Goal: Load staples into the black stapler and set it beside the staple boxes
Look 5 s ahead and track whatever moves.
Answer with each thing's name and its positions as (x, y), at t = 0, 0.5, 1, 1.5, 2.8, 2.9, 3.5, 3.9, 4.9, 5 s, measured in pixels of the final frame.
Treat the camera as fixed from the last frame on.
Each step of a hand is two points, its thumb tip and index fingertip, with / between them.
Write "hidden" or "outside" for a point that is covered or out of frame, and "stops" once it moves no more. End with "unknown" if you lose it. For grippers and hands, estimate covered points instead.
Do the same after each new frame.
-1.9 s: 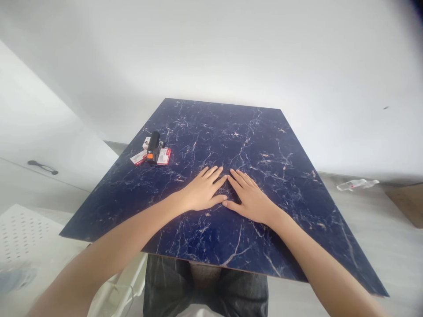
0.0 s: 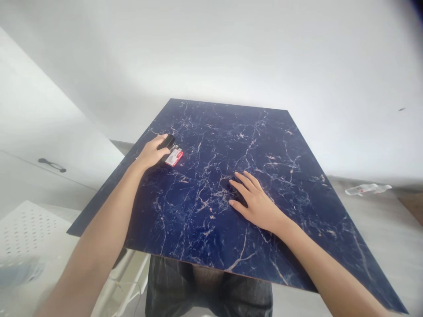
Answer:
black stapler with orange button: (174, 154) (217, 181) (218, 182) (220, 183) (226, 182) stops
red and white staple box: (182, 167) (225, 200) stops
red and white staple box: (145, 158) (145, 158) (175, 160) (202, 175) stops
right hand: (231, 201)/(229, 181) (241, 190)/(237, 173) (239, 192)/(232, 188) (242, 193)/(235, 188) (240, 188)/(237, 175) (240, 188)/(237, 175) (242, 188)/(238, 177) (252, 188)/(244, 178) (246, 199)/(239, 201) (248, 198)/(242, 199)

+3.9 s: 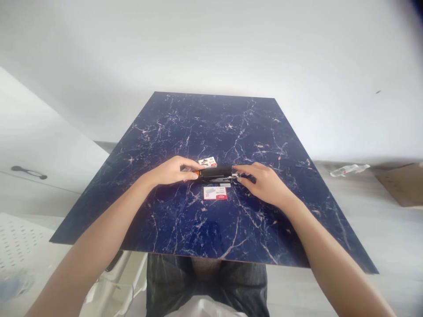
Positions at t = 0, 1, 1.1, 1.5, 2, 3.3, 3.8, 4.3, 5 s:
black stapler with orange button: (215, 174) (216, 174) (216, 174) (216, 174) (216, 174) (220, 168) (228, 168) (228, 172) (228, 174)
small silver strip of staples: (225, 185) (229, 186) (231, 186) (236, 175) hidden hidden hidden hidden hidden
left hand: (197, 175)/(205, 168) (198, 175)/(204, 170) (198, 175)/(204, 170) (198, 175)/(205, 170) (198, 175)/(205, 170) (215, 183)/(219, 165) (204, 202)/(215, 190) (214, 200)/(221, 181) (199, 181)/(207, 164)
right hand: (241, 177)/(233, 169) (236, 189)/(230, 192) (238, 187)/(232, 189) (242, 176)/(236, 178) (242, 176)/(236, 178) (229, 177)/(234, 178) (227, 181)/(236, 177) (226, 185)/(236, 181) (227, 188)/(236, 183)

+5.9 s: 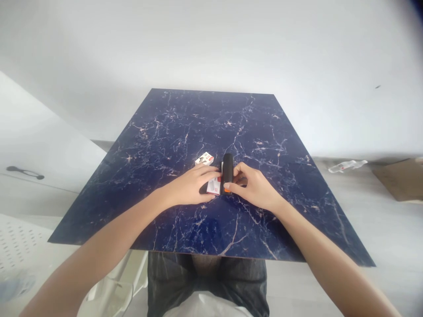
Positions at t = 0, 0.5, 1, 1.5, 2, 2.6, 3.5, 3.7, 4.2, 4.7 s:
black stapler with orange button: (227, 172) (227, 173) (227, 173) (228, 172) (228, 172) (228, 172) (278, 152) (301, 148) (310, 146) (310, 150)
red and white staple box: (214, 188) (214, 188) (214, 188) (214, 188) (216, 193) (216, 194) (270, 173) (293, 165) (299, 165) (294, 165)
red and white staple box: (213, 182) (214, 182) (215, 181) (215, 181) (215, 181) (216, 181) (267, 161) (289, 156) (297, 156) (294, 156)
white staple box with black picture: (204, 159) (204, 159) (207, 157) (216, 162) (216, 163) (216, 162) (267, 146) (287, 142) (294, 142) (289, 143)
left hand: (213, 195)/(223, 177) (215, 195)/(225, 170) (212, 181)/(217, 169) (200, 171)/(217, 164) (209, 201)/(217, 163) (211, 200)/(220, 160) (265, 176)/(265, 142) (289, 170)/(286, 136) (291, 174)/(290, 136) (216, 167)/(215, 142)
right hand: (226, 185)/(236, 180) (226, 186)/(236, 180) (227, 185)/(236, 180) (227, 185)/(236, 180) (226, 184)/(233, 175) (227, 185)/(231, 160) (277, 159)/(282, 146) (298, 154)/(307, 140) (312, 147)/(324, 136) (219, 171)/(225, 143)

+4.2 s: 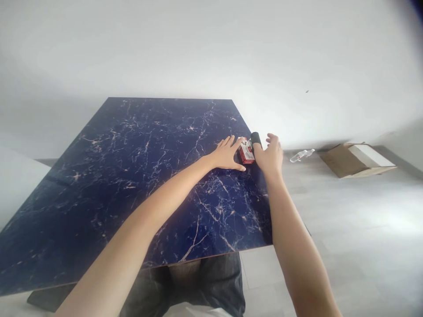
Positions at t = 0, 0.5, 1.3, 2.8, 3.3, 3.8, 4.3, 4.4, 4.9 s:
black stapler with orange button: (256, 144) (253, 148) (253, 148) (253, 148) (253, 148) (253, 148) (255, 146) (252, 145) (172, 145)
red and white staple box: (248, 162) (244, 162) (244, 162) (244, 162) (244, 162) (244, 162) (247, 163) (244, 161) (171, 169)
red and white staple box: (247, 154) (243, 155) (243, 155) (243, 155) (243, 155) (243, 155) (246, 155) (242, 154) (168, 160)
white staple box with black picture: (243, 142) (238, 144) (238, 144) (238, 144) (238, 144) (238, 144) (241, 143) (238, 142) (163, 147)
left hand: (245, 171)/(242, 137) (173, 174)/(173, 149) (176, 189)/(176, 166) (174, 185)/(176, 167) (173, 185)/(176, 167) (170, 183)/(176, 170) (162, 176)/(169, 169) (163, 177)/(170, 170) (141, 161)/(150, 154)
right hand: (257, 145)/(265, 135) (176, 178)/(180, 149) (164, 202)/(167, 165) unknown

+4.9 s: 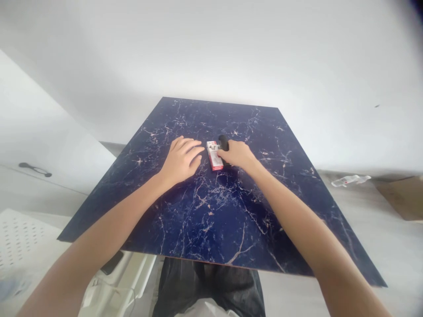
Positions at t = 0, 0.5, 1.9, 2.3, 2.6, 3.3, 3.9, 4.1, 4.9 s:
black stapler with orange button: (224, 146) (164, 156) (170, 150) (169, 151) (169, 150) (164, 153) (161, 151) (153, 153) (154, 148)
red and white staple box: (217, 168) (151, 170) hidden hidden hidden hidden (141, 165) stops
red and white staple box: (216, 159) (152, 165) (152, 171) (152, 171) (152, 171) (150, 164) (148, 159) (135, 133) hidden
white staple box with black picture: (213, 146) hidden hidden hidden hidden hidden (147, 147) stops
small silver strip of staples: hidden hidden hidden hidden (184, 142) (175, 157) hidden hidden hidden
left hand: (199, 156)/(206, 151) (161, 130)/(170, 125) (172, 157)/(178, 149) (171, 158)/(178, 147) (172, 157)/(178, 141) (163, 174)/(167, 136) (146, 163)/(153, 143) (145, 144)/(145, 125) (177, 158)/(185, 151)
right hand: (220, 152)/(225, 151) (165, 151)/(169, 158) (191, 145)/(181, 146) (189, 144)/(183, 146) (188, 138)/(185, 139) (185, 144)/(177, 133) (170, 158)/(171, 145) (167, 157)/(163, 144) (236, 168)/(232, 163)

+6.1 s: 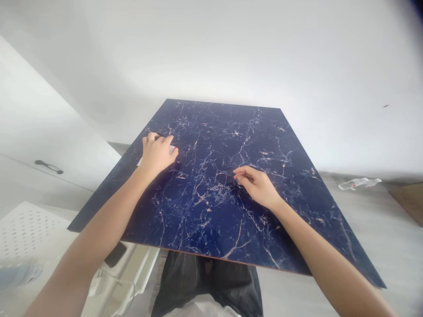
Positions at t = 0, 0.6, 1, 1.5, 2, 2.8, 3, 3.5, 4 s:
red and white staple box: (172, 151) (188, 157) (175, 158) stops
left hand: (176, 147)/(173, 139) (187, 157)/(186, 156) (207, 163)/(209, 153) (228, 192)/(229, 174) stops
right hand: (240, 177)/(234, 174) (237, 179)/(232, 176) (235, 181)/(229, 171) (224, 199)/(225, 169) stops

